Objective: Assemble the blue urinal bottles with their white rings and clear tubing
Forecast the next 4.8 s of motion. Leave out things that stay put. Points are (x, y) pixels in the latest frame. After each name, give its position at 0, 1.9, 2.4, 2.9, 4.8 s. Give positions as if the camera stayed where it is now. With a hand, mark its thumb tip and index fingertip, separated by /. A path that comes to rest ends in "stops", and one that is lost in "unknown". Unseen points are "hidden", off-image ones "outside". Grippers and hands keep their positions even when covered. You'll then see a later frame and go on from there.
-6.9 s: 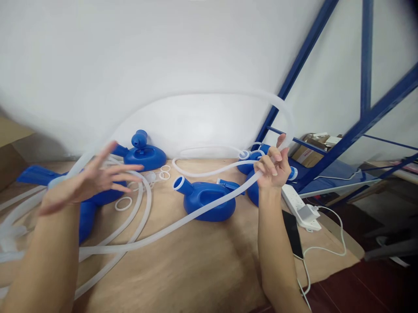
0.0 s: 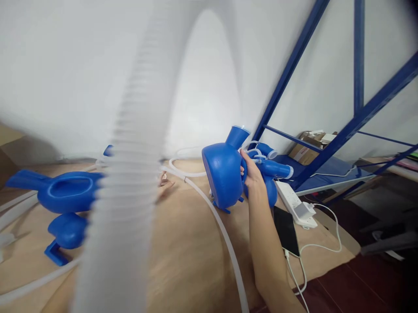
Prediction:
blue urinal bottle: (223, 172) (197, 199) stops
clear corrugated tube: hidden hidden hidden (79, 203) (79, 176)
blue receiver cup with handle: (225, 207) (248, 190) (200, 150) (190, 147) (177, 158)
right hand: (239, 145)/(245, 167) (234, 189)/(237, 168) (203, 153)/(235, 125) (191, 145)/(215, 134) (177, 158)/(192, 143)

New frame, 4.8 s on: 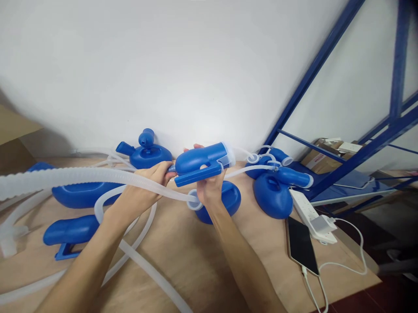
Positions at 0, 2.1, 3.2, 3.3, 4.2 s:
clear corrugated tube: (98, 176) (98, 180) (96, 174) (97, 175) (135, 159)
blue receiver cup with handle: (202, 163) (202, 155) (222, 149) (238, 147) (258, 206)
left hand: (173, 172)/(175, 171) (178, 167)/(169, 182) (178, 170)/(172, 183) (170, 165)/(168, 168) (207, 160)/(202, 161)
right hand: (203, 162)/(212, 146) (207, 153)/(217, 141) (228, 145)/(237, 136) (245, 142)/(253, 134) (266, 232)/(274, 190)

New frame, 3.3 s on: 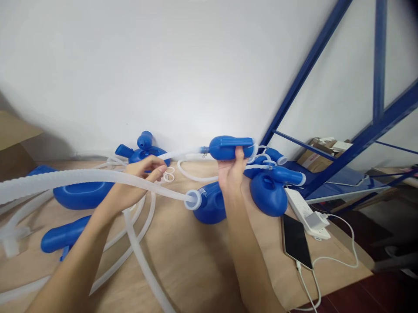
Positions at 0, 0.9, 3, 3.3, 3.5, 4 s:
clear corrugated tube: (98, 176) (134, 160) (166, 286) stops
blue receiver cup with handle: (231, 148) (251, 203) (230, 162) stops
white ring: (168, 177) hidden hidden (154, 176) (146, 175) hidden
left hand: (167, 165)/(165, 169) (203, 161)/(199, 161) (168, 182)/(169, 180) (164, 179)/(160, 181) (154, 177)/(147, 179) (109, 169)/(103, 166)
right hand: (237, 142)/(245, 135) (258, 228)/(266, 188) (197, 201)/(191, 188) (174, 208)/(169, 193) (160, 196)/(160, 177) (159, 194)/(158, 179)

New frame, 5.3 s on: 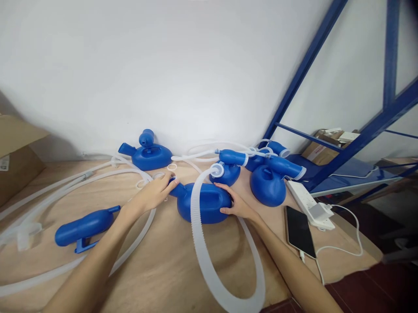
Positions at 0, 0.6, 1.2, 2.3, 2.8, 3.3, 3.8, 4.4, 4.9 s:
white ring: (172, 177) (173, 184) (173, 196) (171, 185) (171, 184) (169, 184) (170, 184) (168, 187) (173, 187)
clear corrugated tube: (127, 254) (127, 254) (127, 254) (109, 275) (124, 276) (129, 271) (134, 265) (99, 253) (98, 250)
left hand: (179, 180)/(176, 182) (176, 184)/(178, 181) (178, 198)/(186, 187) (40, 227)/(19, 226) (63, 186)/(59, 181) unknown

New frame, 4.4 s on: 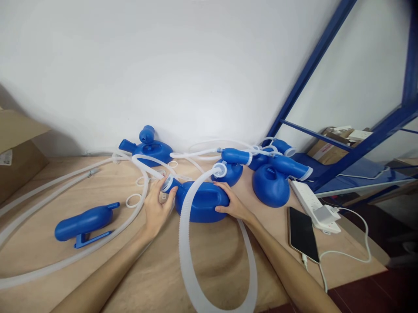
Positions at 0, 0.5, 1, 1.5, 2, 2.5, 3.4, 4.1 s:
clear corrugated tube: (98, 249) (94, 245) (53, 272) (64, 267) (67, 265) (76, 260) (112, 264) (118, 259)
left hand: (175, 188)/(170, 177) (174, 188)/(171, 178) (182, 184)/(176, 172) (179, 188)/(177, 177) (187, 189)/(187, 187) (183, 186)/(185, 184) stops

